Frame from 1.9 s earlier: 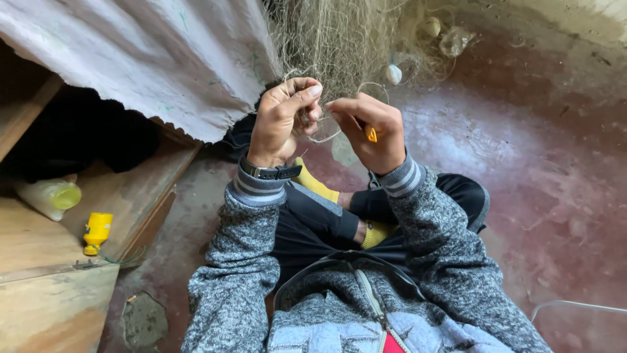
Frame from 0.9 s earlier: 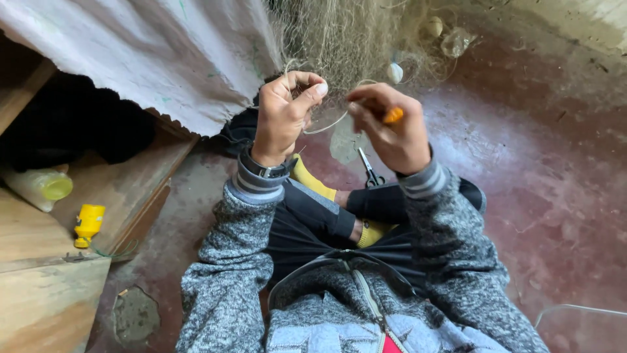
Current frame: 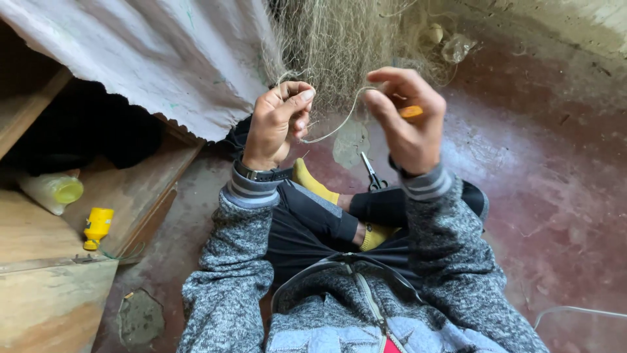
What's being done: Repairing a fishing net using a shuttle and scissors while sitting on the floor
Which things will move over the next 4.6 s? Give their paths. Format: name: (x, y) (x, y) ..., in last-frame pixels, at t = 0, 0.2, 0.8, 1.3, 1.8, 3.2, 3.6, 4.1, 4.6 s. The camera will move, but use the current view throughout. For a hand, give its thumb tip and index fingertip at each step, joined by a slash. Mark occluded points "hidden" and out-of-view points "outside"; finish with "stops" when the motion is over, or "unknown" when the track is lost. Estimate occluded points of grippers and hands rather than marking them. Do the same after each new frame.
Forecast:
orange netting shuttle: (410, 112) (397, 106) (363, 100) (345, 112) (342, 100) (352, 87) (342, 93) (362, 112) (337, 116)
fishing net with edge cord: (338, 47) (337, 42) (326, 30) (330, 31) (331, 31) (331, 35) (331, 34) (335, 32) (330, 32)
left hand: (310, 91)/(312, 88) (300, 87)/(304, 83) (295, 96)/(305, 87) (295, 99)/(301, 84) (293, 101)/(300, 88) (294, 101)/(302, 83) (287, 99)/(300, 83) (289, 105)/(298, 85) (289, 105)/(297, 90)
right hand: (367, 87)/(368, 73) (359, 94)/(352, 84) (328, 81)/(325, 73) (307, 100)/(306, 92) (312, 98)/(308, 99) (319, 93)/(317, 95) (310, 91)/(304, 87) (325, 102)/(323, 84) (313, 89)/(310, 88)

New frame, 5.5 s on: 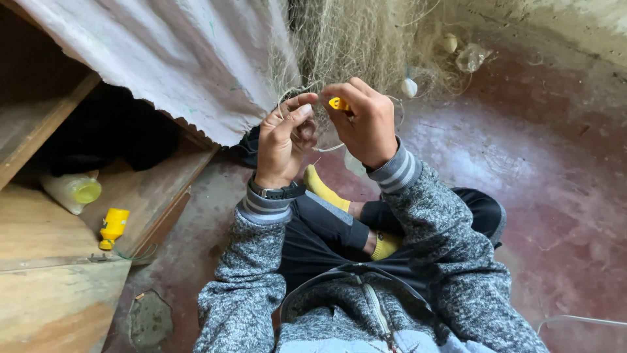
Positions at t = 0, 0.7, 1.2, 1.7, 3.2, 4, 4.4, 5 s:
orange netting shuttle: (339, 104) (363, 107) (349, 116) (332, 105) (339, 172) (369, 136) (412, 118) (375, 122)
fishing net with edge cord: (348, 45) (349, 50) (351, 52) (353, 49) (362, 56) stops
left hand: (308, 109)/(314, 98) (310, 109)/(313, 94) (305, 101)/(312, 97) (303, 99)/(308, 99) (321, 107)/(327, 107) (330, 105)/(336, 106) (326, 106)/(332, 103) (331, 106)/(335, 108)
right hand: (327, 100)/(324, 95) (335, 105)/(333, 103) (326, 114)/(326, 112) (334, 106)/(330, 101) (348, 175)/(333, 168) (367, 136)/(366, 132) (422, 119)/(428, 115) (381, 127)/(379, 111)

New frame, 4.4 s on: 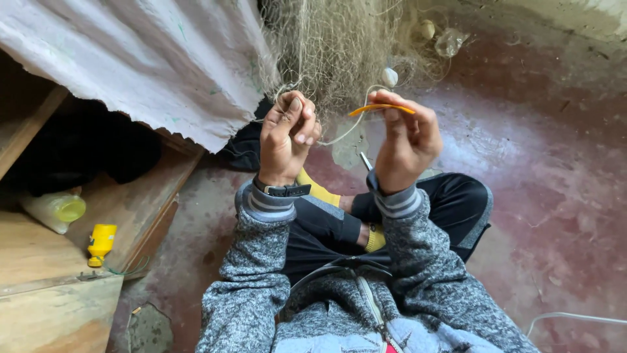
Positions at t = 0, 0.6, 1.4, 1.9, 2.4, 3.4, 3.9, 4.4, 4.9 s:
orange netting shuttle: (381, 107) (346, 114) (342, 118) (332, 108) (340, 107) (361, 124) (339, 135) (336, 140) (345, 141)
left hand: (297, 102)/(302, 99) (301, 102)/(305, 103) (311, 105)/(315, 107) (315, 105)/(319, 108) (321, 107)/(324, 108) (301, 106)/(305, 105) (300, 108)/(305, 109) (306, 112)/(310, 113) (307, 113)/(311, 114)
right hand: (391, 108)/(397, 103) (352, 119)/(349, 103) (339, 113)/(335, 109) (337, 111)/(332, 105) (347, 111)/(348, 91) (331, 128)/(331, 114) (326, 137)/(314, 126) (339, 146)/(320, 122) (344, 150)/(320, 122)

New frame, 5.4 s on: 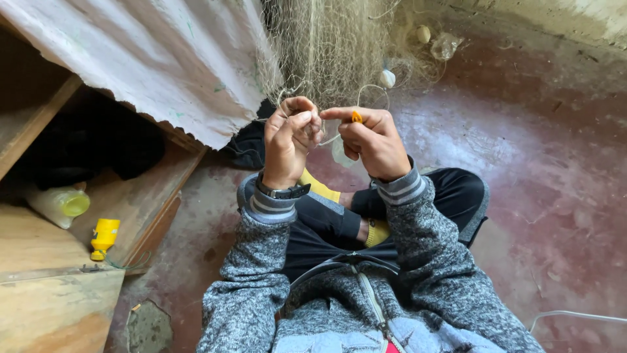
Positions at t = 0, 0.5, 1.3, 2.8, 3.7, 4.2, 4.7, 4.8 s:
orange netting shuttle: (356, 118) (359, 121) (352, 147) (289, 87) (308, 86) (293, 96) (322, 76) (334, 72)
fishing net with edge cord: (329, 49) (325, 48) (321, 48) (310, 32) (309, 31) (312, 31) (328, 26) (330, 25)
left hand: (308, 113)/(311, 105) (301, 117)/(290, 121) (303, 110)/(298, 101) (265, 96)/(269, 104) (265, 102)/(266, 108) (255, 93)/(258, 94) (235, 62)/(243, 69) (243, 71)/(249, 82)
right hand: (342, 130)/(326, 112) (347, 123)/(335, 116) (327, 146)/(310, 158) (295, 80)/(287, 80) (296, 91)/(288, 90) (296, 88)/(299, 86) (306, 74)/(312, 79) (316, 66)/(319, 72)

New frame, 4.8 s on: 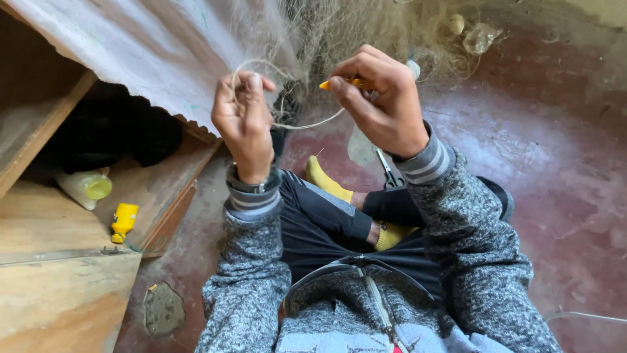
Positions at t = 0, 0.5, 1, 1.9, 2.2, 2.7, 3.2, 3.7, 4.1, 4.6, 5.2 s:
orange netting shuttle: (348, 83) (310, 83) (311, 116) (329, 136) (325, 146) (303, 183) (296, 140) (289, 100) (303, 101) (290, 106) (393, 84)
fishing net with edge cord: (348, 29) (337, 30) (335, 44) (340, 48) (337, 48) (340, 51) (334, 49) (322, 40) (319, 37) (323, 36) (328, 41)
left hand: (252, 78)/(259, 89) (267, 100)/(273, 107) (263, 97)/(262, 93) (289, 104)/(296, 101) (281, 112)/(287, 116) (304, 125)/(299, 102) (274, 116)/(283, 110) (265, 112)/(280, 112) (264, 108)/(276, 111) (281, 112)/(287, 108) (271, 104)/(274, 111)
right hand: (328, 78)/(332, 82) (316, 74)/(320, 74) (315, 107)/(315, 112) (326, 130)/(326, 132) (325, 140)/(325, 144) (311, 180)/(305, 180) (284, 151)/(266, 172) (298, 92)/(294, 95) (295, 100)/(299, 95) (289, 106)/(284, 101) (388, 89)/(398, 76)

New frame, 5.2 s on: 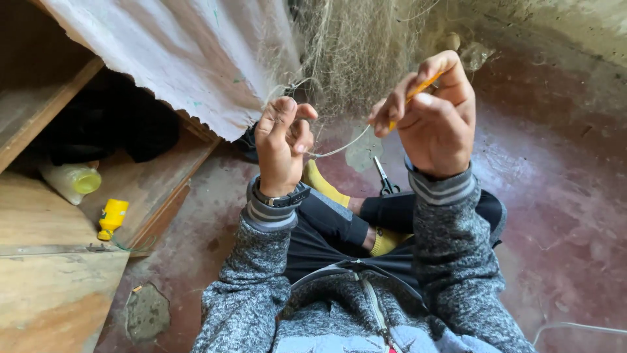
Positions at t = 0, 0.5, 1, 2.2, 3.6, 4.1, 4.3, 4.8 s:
orange netting shuttle: (416, 91) (334, 112) (338, 141) (359, 225) (364, 220) stops
black-handled scissors: (385, 180) (385, 180) (385, 180) (385, 180) (376, 161) (376, 170) (388, 147) (340, 140)
fishing net with edge cord: (351, 47) (353, 49) (354, 48) (326, 18) (324, 25) (322, 21) stops
left hand: (290, 104)/(291, 112) (299, 102)/(300, 95) (328, 96)/(332, 98) (275, 105)/(283, 101) (297, 121)/(292, 113) (292, 118)/(288, 109) (296, 120)/(288, 116) (300, 121)/(297, 113)
right hand: (414, 95)/(425, 82) (345, 122)/(337, 117) (342, 139)/(326, 139) (313, 146)/(300, 145) (383, 172)/(385, 167) (387, 185)/(377, 167) (393, 168)/(392, 143) (363, 171)/(338, 154)

